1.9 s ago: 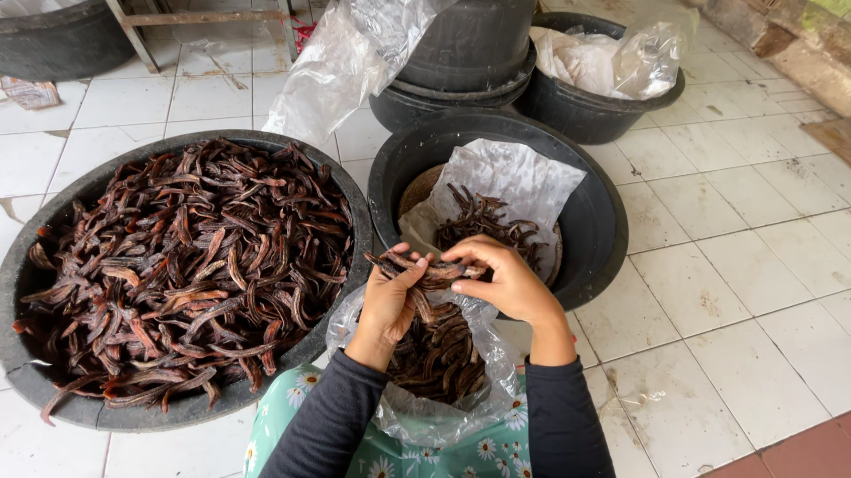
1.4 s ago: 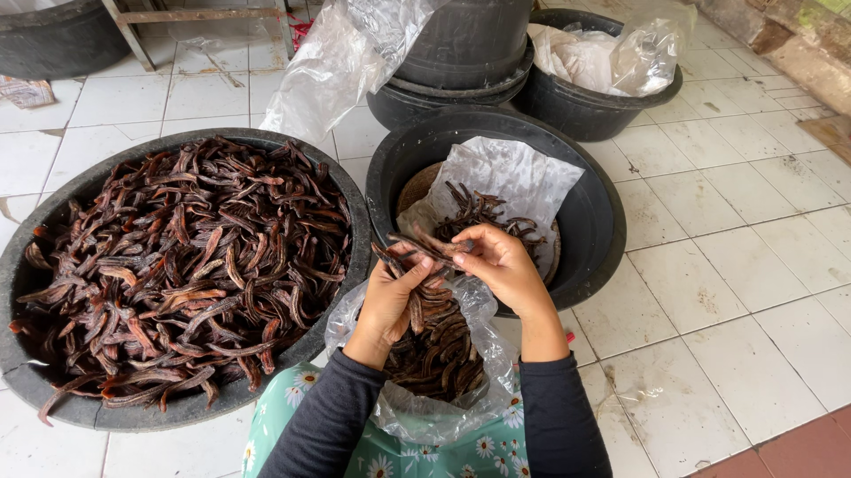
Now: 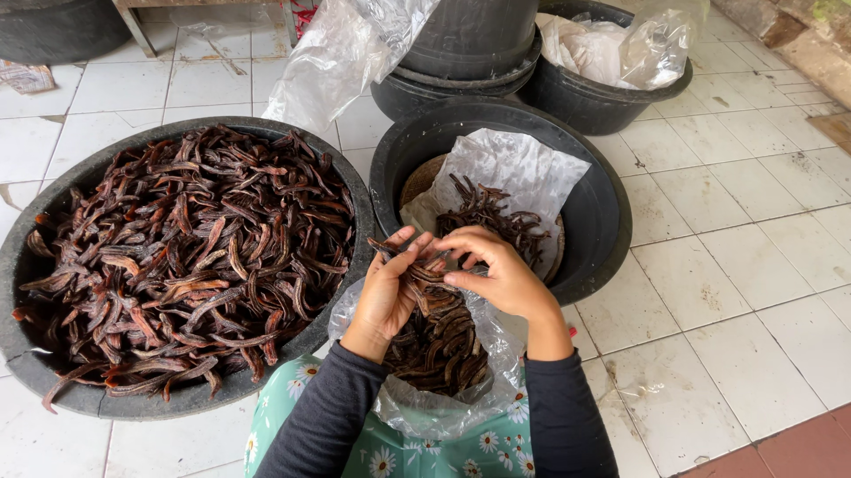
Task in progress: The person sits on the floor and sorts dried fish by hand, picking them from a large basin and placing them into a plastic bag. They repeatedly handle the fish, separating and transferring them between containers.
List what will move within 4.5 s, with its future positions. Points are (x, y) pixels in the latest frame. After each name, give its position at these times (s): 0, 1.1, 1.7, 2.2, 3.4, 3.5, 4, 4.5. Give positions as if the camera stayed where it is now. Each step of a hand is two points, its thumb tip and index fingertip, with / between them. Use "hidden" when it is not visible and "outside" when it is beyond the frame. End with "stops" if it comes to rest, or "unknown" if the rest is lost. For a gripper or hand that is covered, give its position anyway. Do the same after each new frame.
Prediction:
clear plastic bag of dried fish: (432, 355) (432, 355) (432, 355) (432, 355) (432, 355) (432, 355) (433, 337) (425, 341)
handful of dried fish: (418, 268) (444, 286) (440, 286) (414, 260) hidden hidden hidden hidden
single dried fish: hidden hidden hidden hidden (506, 235) (526, 202) hidden hidden
left hand: (408, 246)/(411, 229) (459, 295)/(466, 286) (439, 268)/(452, 256) (391, 237)/(397, 221) (450, 306)/(439, 290) (442, 345)/(441, 329) (416, 350)/(431, 320) (420, 330)/(422, 317)
right hand: (447, 283)/(439, 250) (452, 258)/(444, 238) (512, 218)/(512, 206) (437, 278)/(429, 264) (526, 240)/(524, 231) (535, 229)/(553, 202) (516, 244)/(524, 217) (455, 344)/(435, 328)

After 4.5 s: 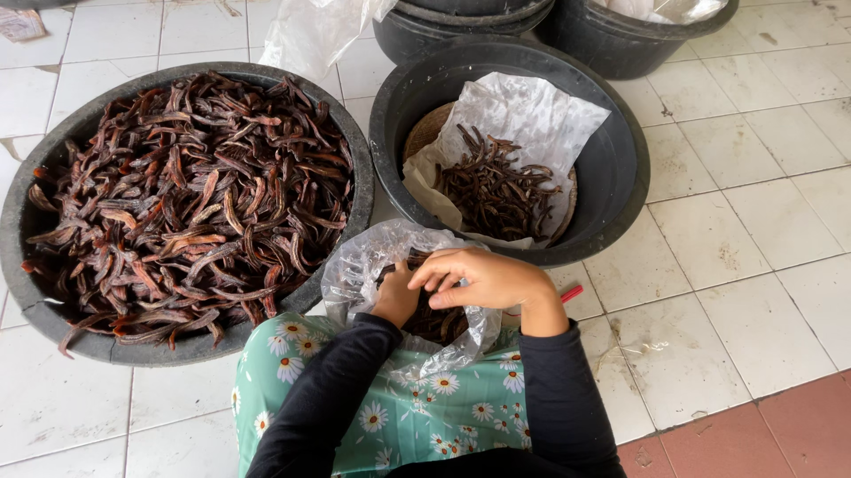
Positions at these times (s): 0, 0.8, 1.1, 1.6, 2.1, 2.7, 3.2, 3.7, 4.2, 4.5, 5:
handful of dried fish: hidden (390, 223) (373, 213) (375, 216) (401, 225) (410, 231) (421, 221) hidden hidden hidden hidden
single dried fish: hidden (441, 213) (452, 180) (462, 170) hidden hidden hidden hidden hidden hidden hidden
left hand: (413, 288)/(415, 275) (384, 214)/(384, 210) (369, 200)/(380, 199) (371, 202)/(384, 202) (398, 216)/(404, 208) (389, 216)/(395, 177) (384, 218)/(381, 186) (402, 267)/(401, 257) (394, 258)/(388, 249) (388, 266)/(391, 236) (395, 258)/(392, 250)
right hand: (433, 304)/(413, 287) (479, 214)/(475, 202) (495, 182)/(483, 172) (497, 169)/(490, 156) (424, 231)/(419, 216) (439, 242)/(432, 210) (473, 227)/(471, 217) (500, 183)/(521, 144) (416, 297)/(400, 290) (424, 279)/(412, 266) (419, 277)/(413, 251)

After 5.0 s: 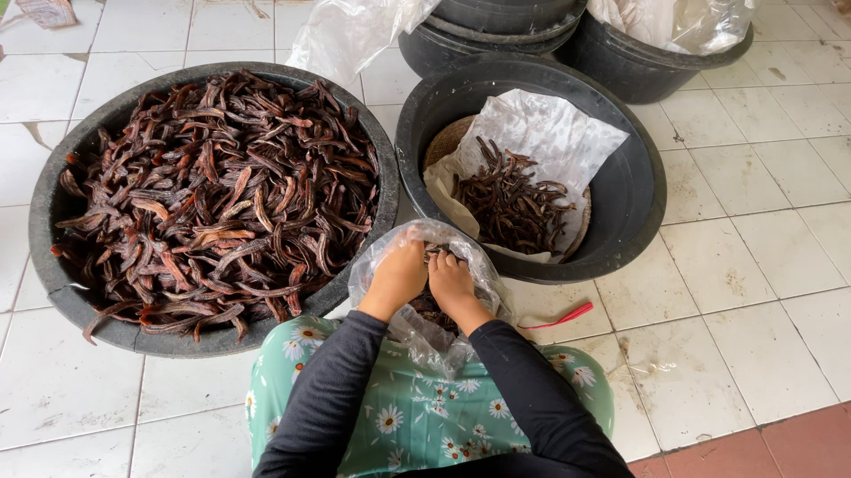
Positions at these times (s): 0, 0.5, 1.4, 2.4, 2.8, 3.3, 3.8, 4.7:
clear plastic bag of dried fish: (425, 297) (432, 294) (447, 320) stops
handful of dried fish: hidden (437, 295) (459, 248) (448, 232) (451, 240) (460, 243) (476, 264) (458, 245)
left hand: (423, 259)/(419, 251) (432, 311)/(429, 296) (457, 277)/(467, 228) (458, 241)/(456, 208) (461, 259)/(463, 213) (472, 270)/(476, 227) (484, 295)/(493, 250) (467, 247)/(472, 213)
right hand: (440, 279)/(436, 253) (432, 281)/(430, 266) (476, 259)/(474, 245) (537, 198)/(549, 190) (493, 234)/(487, 224) (536, 182)/(579, 142) (535, 193)/(535, 180) (510, 203)/(507, 197)

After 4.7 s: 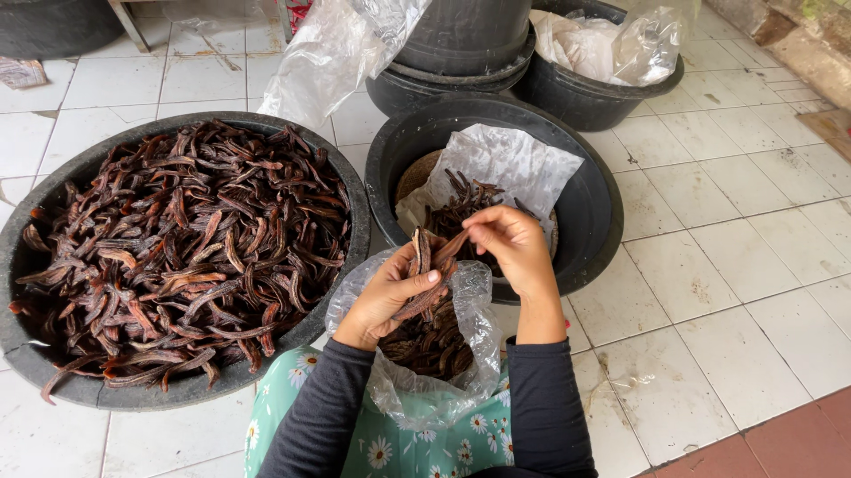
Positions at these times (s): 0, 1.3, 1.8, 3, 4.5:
handful of dried fish: (428, 271) (416, 259) (412, 253) (424, 256) hidden
left hand: (436, 272)/(440, 241) (415, 261)/(422, 229) (415, 256)/(421, 230) (434, 272)/(433, 237) (434, 333)/(431, 315)
right hand: (473, 229)/(470, 224) (460, 226)/(457, 206) (478, 204)/(485, 191) (435, 249)/(437, 240) (501, 214)/(506, 199)

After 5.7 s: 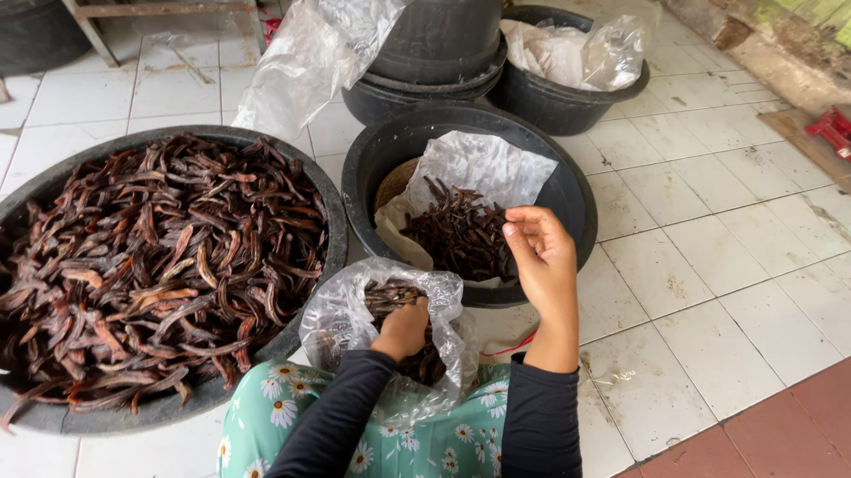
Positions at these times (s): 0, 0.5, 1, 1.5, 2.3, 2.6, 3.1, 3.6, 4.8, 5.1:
clear plastic bag of dried fish: (392, 335) (396, 351) stops
handful of dried fish: hidden (375, 289) (381, 278) (385, 274) (387, 272) (385, 268) (381, 270) (383, 262) (392, 258) (403, 269)
left hand: (416, 328)/(418, 309) (376, 312)/(383, 271) (383, 285)/(400, 271) (399, 289)/(405, 280) (399, 278)/(405, 265) (387, 272)/(392, 246) (389, 266)/(403, 262) (387, 266)/(392, 257) (387, 266)/(403, 260) (398, 275)/(412, 268)
right hand: (506, 226)/(510, 214) (438, 270)/(433, 248) (427, 261)/(425, 247) (432, 235)/(435, 205) (415, 259)/(417, 230) (417, 248)/(418, 243) (402, 269)/(399, 252) (425, 240)/(429, 205) (475, 214)/(519, 171) (414, 255)/(411, 240)

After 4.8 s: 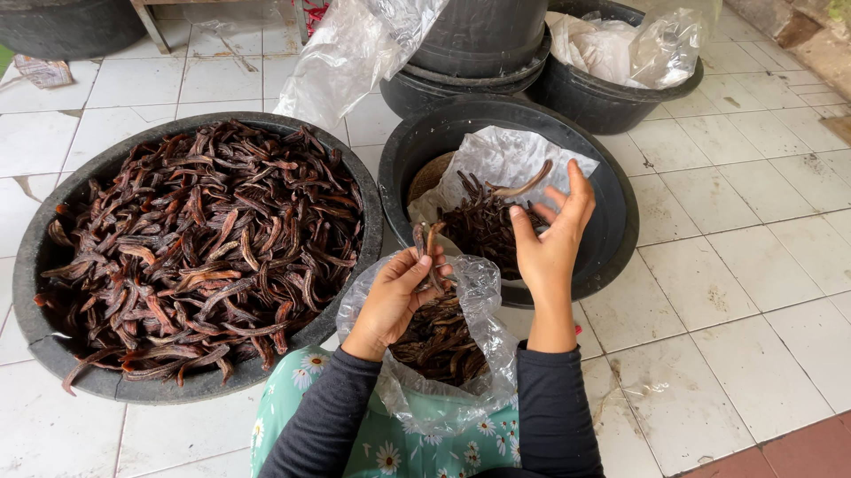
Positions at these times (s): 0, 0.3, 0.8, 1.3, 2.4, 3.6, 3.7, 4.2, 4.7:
clear plastic bag of dried fish: (428, 345) (428, 345) (428, 345) (428, 345) (418, 326) (432, 332) stops
handful of dried fish: (428, 250) (439, 261) (440, 270) hidden hidden hidden hidden hidden hidden
left hand: (423, 257)/(439, 252) (434, 267)/(447, 261) (413, 254)/(452, 264) (448, 325)/(444, 298) (458, 366)/(447, 330) (417, 317)/(430, 293) (416, 313)/(428, 287) (417, 325)/(434, 297) (419, 331)/(438, 303)
right hand: (519, 209)/(571, 166) (452, 247)/(449, 232) (471, 254)/(468, 213) (509, 213)/(529, 181) (542, 223)/(548, 203) (501, 249)/(500, 227) (479, 267)/(477, 241) (462, 301)/(451, 262) (472, 264)/(475, 255)

